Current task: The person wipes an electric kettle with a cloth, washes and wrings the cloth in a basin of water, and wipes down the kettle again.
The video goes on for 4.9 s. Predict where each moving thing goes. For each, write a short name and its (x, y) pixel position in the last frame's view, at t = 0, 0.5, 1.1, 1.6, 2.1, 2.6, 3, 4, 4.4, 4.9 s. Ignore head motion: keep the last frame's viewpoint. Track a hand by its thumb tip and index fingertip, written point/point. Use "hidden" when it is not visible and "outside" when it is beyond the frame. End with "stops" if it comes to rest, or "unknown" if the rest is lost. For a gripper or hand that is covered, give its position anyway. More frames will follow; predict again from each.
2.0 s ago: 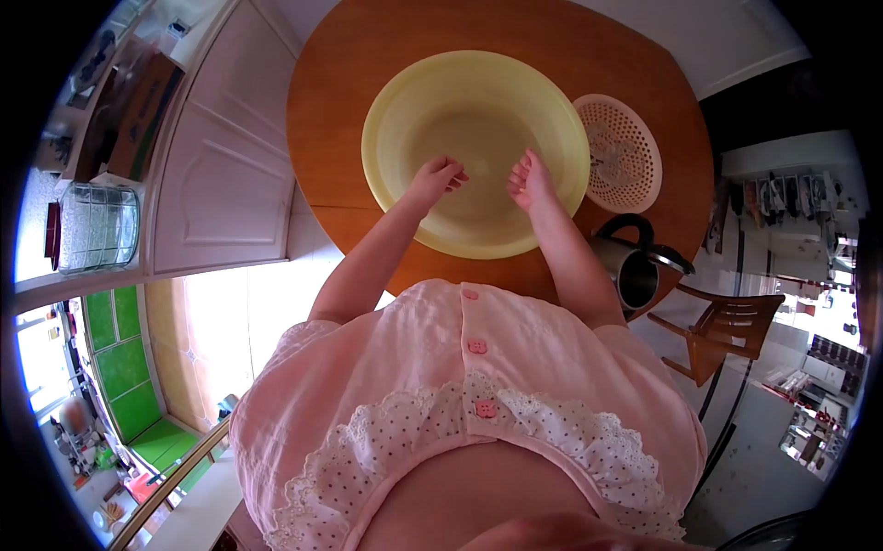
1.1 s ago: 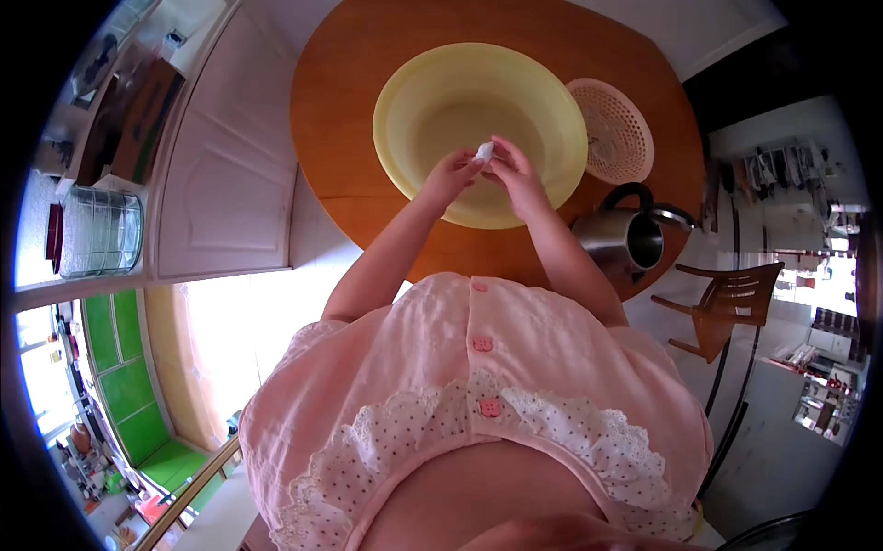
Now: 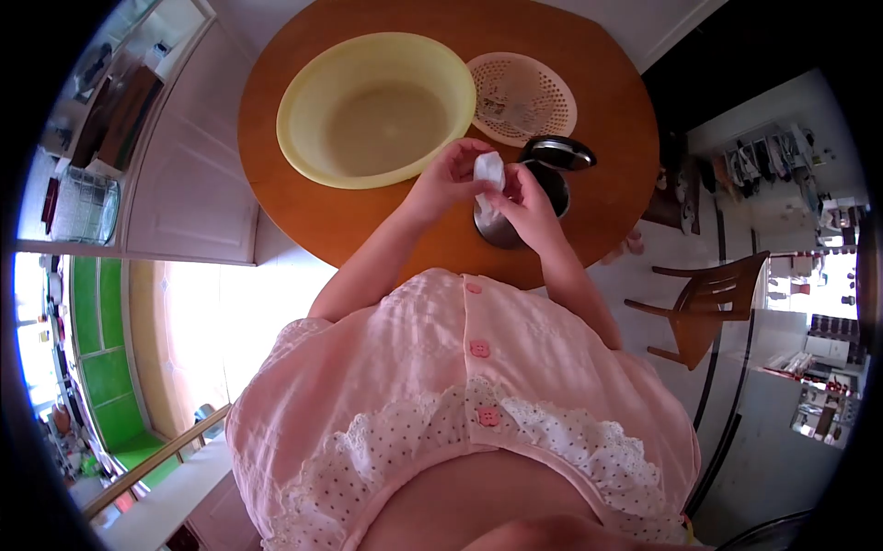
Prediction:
white cloth: (488, 176) (525, 193) (551, 190) (533, 195) (536, 180) (552, 188) (550, 190) (569, 228) (607, 221) (574, 206)
left hand: (487, 184)/(486, 149) (511, 193)/(514, 178) (539, 201)/(538, 189) (531, 188)/(531, 182) (529, 179)/(514, 156) (495, 162)/(499, 164) (497, 159)/(514, 156) (506, 215)/(516, 202) (501, 189)/(505, 185) (513, 188)/(518, 183)
right hand: (488, 192)/(495, 177) (563, 192)/(565, 186) (552, 196)/(556, 178) (551, 190)/(554, 164) (578, 181)/(571, 172) (597, 186)/(598, 177) (602, 192)/(600, 174) (627, 214)/(624, 202) (660, 196)/(651, 188) (580, 201)/(573, 182)

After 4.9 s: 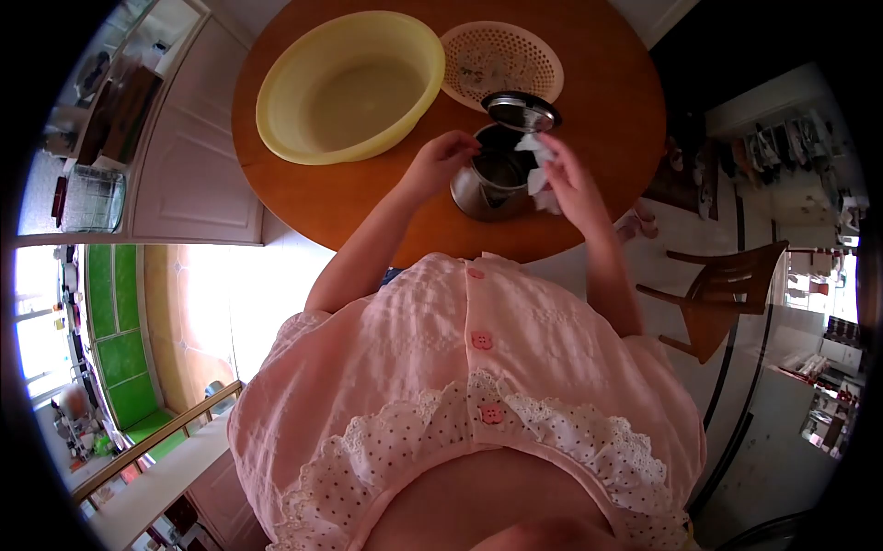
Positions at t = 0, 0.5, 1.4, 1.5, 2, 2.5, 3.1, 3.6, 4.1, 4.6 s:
left hand: (471, 153)/(477, 148) (477, 149)/(477, 136) (479, 133)/(485, 123) stops
right hand: (546, 163)/(539, 144) (536, 150)/(544, 135) (544, 151)/(536, 148) (537, 134)/(527, 134) (544, 143)/(533, 138) (530, 176)/(542, 161) (539, 166)/(542, 151) (546, 155)/(540, 145) (542, 173)/(541, 160) (545, 168)/(543, 153)

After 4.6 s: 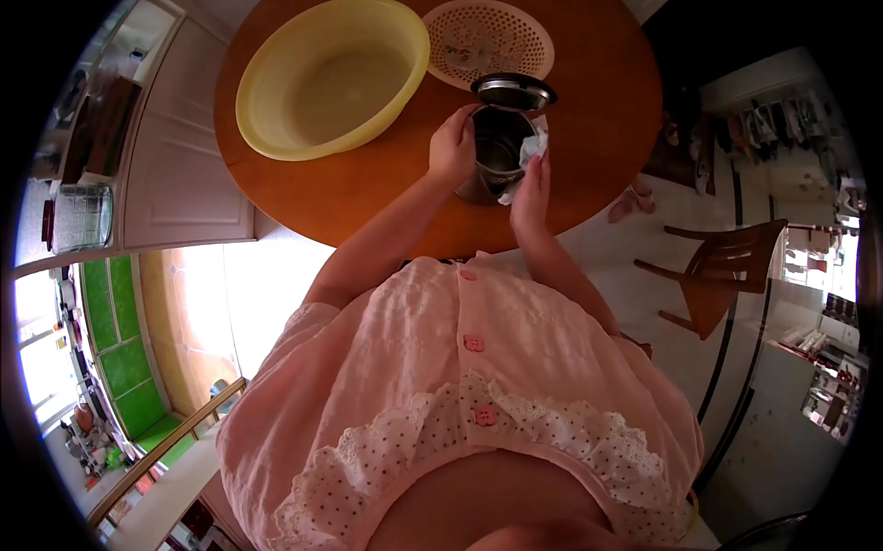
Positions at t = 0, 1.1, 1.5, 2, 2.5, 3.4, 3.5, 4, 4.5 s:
white cloth: (531, 152) (544, 141) (564, 180) (503, 180) (416, 149) (463, 126) (467, 112) stops
left hand: (470, 118)/(477, 107) (471, 121)/(476, 109) (517, 157)/(523, 133) (479, 163)/(481, 159) (394, 124)/(402, 120) (464, 119)/(466, 119) (476, 113)/(475, 108) (484, 108)/(486, 107) (474, 113)/(479, 117)
right hand: (540, 153)/(538, 136) (563, 129)/(541, 116) (629, 159)/(582, 140) (577, 151)/(546, 149) (578, 133)/(564, 125) (540, 127)/(531, 118) stops

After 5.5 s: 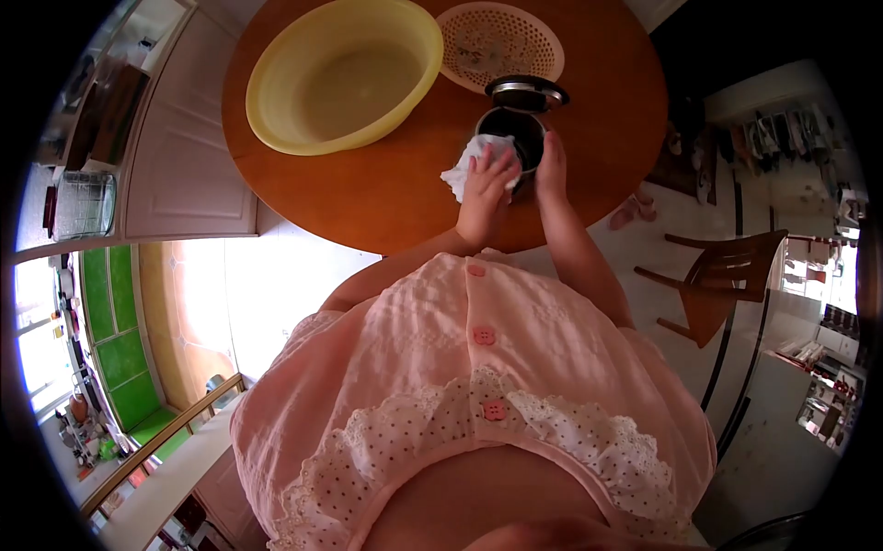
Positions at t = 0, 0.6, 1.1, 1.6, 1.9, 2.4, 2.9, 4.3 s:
white cloth: (476, 163) (480, 166) (476, 156) (459, 188) (471, 123) (421, 136) hidden (459, 143)
steel electric kettle with black lid: (510, 152) (508, 151) (507, 152) (501, 153) (501, 151) (500, 154) (501, 155) (486, 150)
left hand: (503, 189)/(518, 166) (473, 193)/(494, 170) (468, 131)/(474, 113) (450, 143)/(459, 139) (464, 102)/(471, 88) (478, 143)/(484, 120) (486, 157)/(479, 121) (419, 124)/(413, 120)
right hand: (553, 131)/(538, 121) (555, 131)/(541, 122) (552, 130)/(539, 119) (553, 130)/(538, 120) (581, 122)/(562, 103) (547, 148)/(542, 121) (533, 153)/(544, 121) (496, 155)/(488, 128)

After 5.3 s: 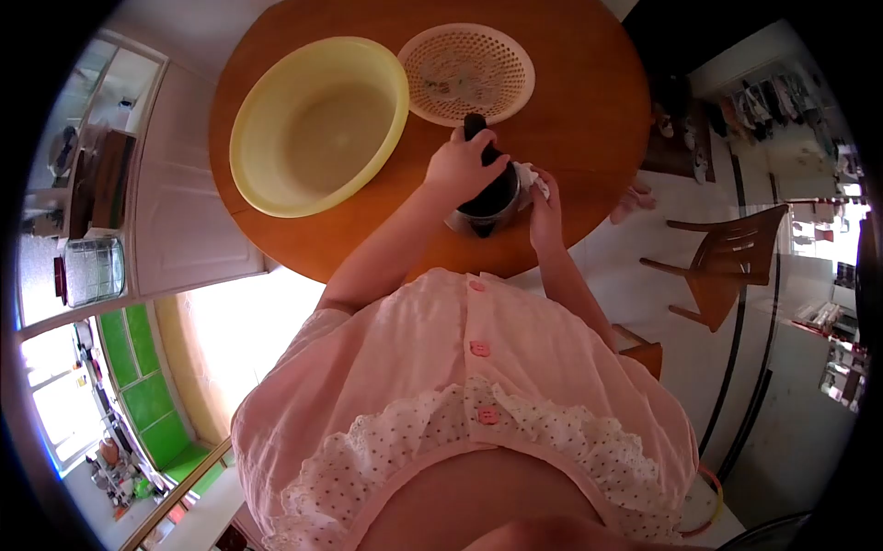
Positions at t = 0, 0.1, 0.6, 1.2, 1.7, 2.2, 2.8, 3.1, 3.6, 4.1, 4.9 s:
white cloth: (527, 179) (522, 179) (482, 199) (511, 190) (531, 198) (530, 177) (528, 179) (509, 176) (497, 161) (496, 161) (509, 167)
steel electric kettle with black lid: (486, 193) (476, 192) (447, 191) (468, 196) (487, 191) (493, 195) (458, 192) (454, 195) (449, 198) (456, 200) (467, 196)
left hand: (505, 158)/(490, 140) (490, 156)/(476, 140) (446, 151)/(433, 139) (435, 169)/(463, 148) (455, 161)/(450, 154) (501, 185)/(480, 148) (417, 185)/(407, 157) (413, 192)/(402, 163) (409, 206)/(399, 171) (418, 203)/(411, 169) (429, 194)/(424, 163)
right hand: (536, 181)/(533, 169) (534, 180)/(530, 169) (491, 186)/(483, 182) (525, 184)/(516, 178) (541, 195)/(532, 189) (542, 186)/(535, 177) (539, 176)/(534, 166) (505, 179)/(501, 163) (496, 165)/(487, 156) (493, 166)/(484, 158) (509, 172)/(499, 162)

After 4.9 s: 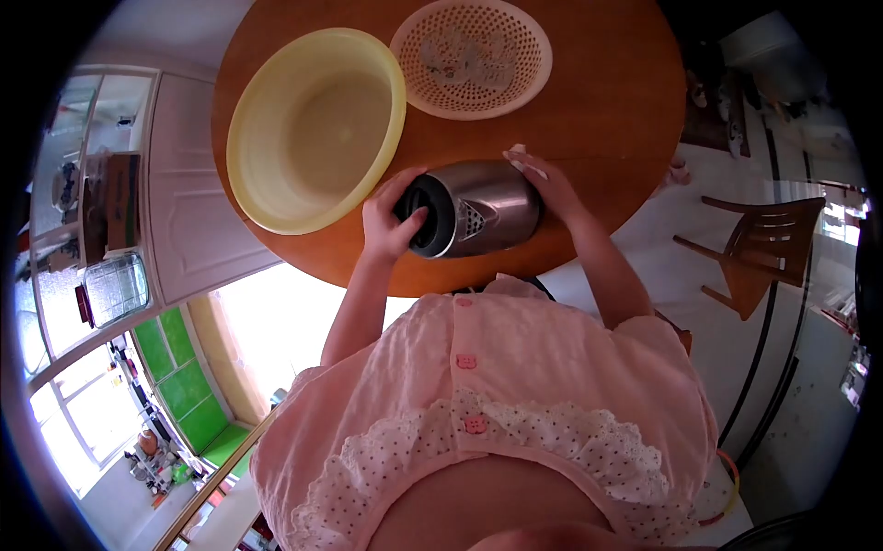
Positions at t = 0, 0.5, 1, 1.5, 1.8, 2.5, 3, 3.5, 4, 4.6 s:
white cloth: (523, 163) (546, 163) (536, 180) (540, 179) (535, 200) (523, 200) (504, 216) (566, 197) (467, 205) (426, 183)
steel electric kettle with black lid: (472, 208) (485, 182) (475, 169) (476, 177) (474, 176) (459, 180) (455, 179) (512, 185) (504, 190) (479, 183)
left hand: (427, 212)/(420, 173) (472, 201)/(429, 142) (462, 216)/(401, 149) (468, 220)/(406, 162) (467, 213)/(399, 169) (443, 220)/(374, 191) (441, 222)/(371, 194) (517, 218)/(467, 152) (480, 213)/(466, 160) (432, 189)/(433, 172)
right hand: (523, 169)/(511, 156) (545, 170)/(540, 152) (527, 194)/(532, 168) (544, 176)/(539, 162) (525, 208)/(533, 184) (522, 196)/(531, 171) (500, 213)/(521, 192) (573, 209)/(580, 173) (469, 231)/(464, 191) (485, 222)/(462, 175)

